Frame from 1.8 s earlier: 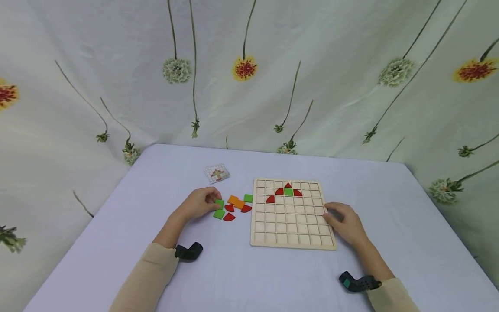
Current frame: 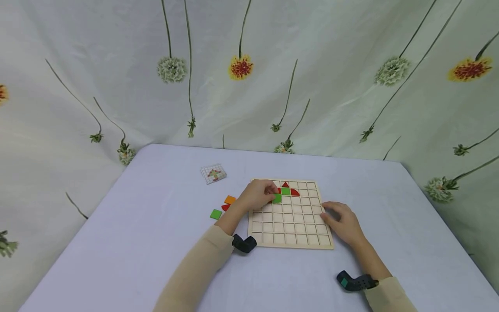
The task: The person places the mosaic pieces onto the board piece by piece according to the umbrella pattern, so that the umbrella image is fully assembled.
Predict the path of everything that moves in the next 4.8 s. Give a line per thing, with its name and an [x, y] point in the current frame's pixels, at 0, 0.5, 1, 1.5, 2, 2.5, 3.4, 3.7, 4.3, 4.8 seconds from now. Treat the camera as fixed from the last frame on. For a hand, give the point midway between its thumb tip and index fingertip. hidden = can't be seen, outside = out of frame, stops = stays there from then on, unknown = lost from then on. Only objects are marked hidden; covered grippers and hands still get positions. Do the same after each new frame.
left hand: [266, 195] [268, 196] [267, 197] [267, 197] [260, 194] [240, 193] [224, 198] [223, 199] [221, 198] [227, 191]

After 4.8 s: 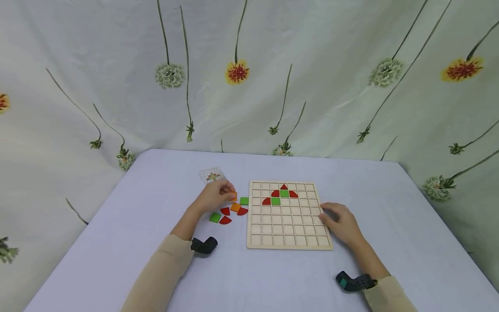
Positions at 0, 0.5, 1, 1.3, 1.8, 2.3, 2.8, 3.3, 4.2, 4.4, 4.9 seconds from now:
orange square tile: [233, 196] [254, 198] [272, 199] [278, 201] [287, 201] stops
left hand: [225, 194] [244, 195] [262, 196] [268, 198] [276, 198] [276, 198] [276, 200] [272, 196] [236, 194] [235, 197] [236, 200]

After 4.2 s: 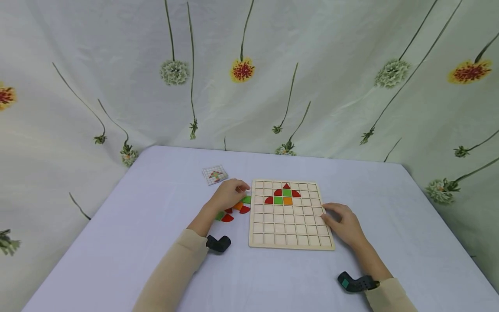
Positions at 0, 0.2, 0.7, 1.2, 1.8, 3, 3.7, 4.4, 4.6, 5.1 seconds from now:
green square tile: [247, 199] [247, 199] [247, 198] [246, 198] [252, 193] [284, 199] [298, 200] stops
left hand: [239, 192] [237, 195] [239, 198] [237, 195] [243, 189] [274, 195] [287, 197] stops

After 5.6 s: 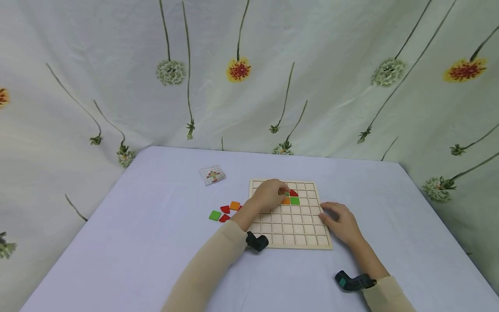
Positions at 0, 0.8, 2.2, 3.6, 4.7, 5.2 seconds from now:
red quarter-circle tile: [240, 208] [240, 208] [240, 206] [287, 203] [304, 201] [305, 202]
left hand: [278, 194] [246, 197] [234, 210] [278, 199] [294, 198] [294, 199]

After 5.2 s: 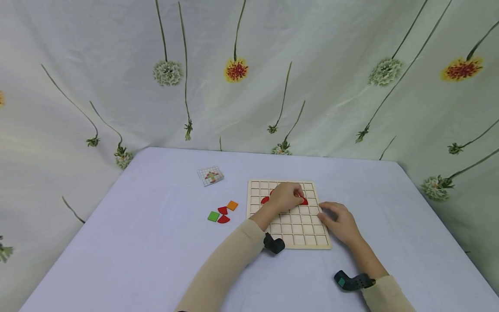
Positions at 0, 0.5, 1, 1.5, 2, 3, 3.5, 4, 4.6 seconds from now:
left hand: [293, 199] [291, 199] [290, 198] [280, 199] [264, 202] [228, 203] [217, 207] [206, 215] [203, 213]

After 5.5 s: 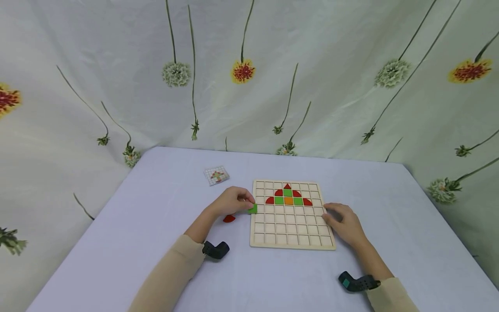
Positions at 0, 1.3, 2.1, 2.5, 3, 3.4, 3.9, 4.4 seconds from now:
green square tile: [253, 209] [286, 209] stops
left hand: [244, 204] [278, 205] [281, 206] [281, 206] [263, 203] [242, 201] [230, 204] [229, 204]

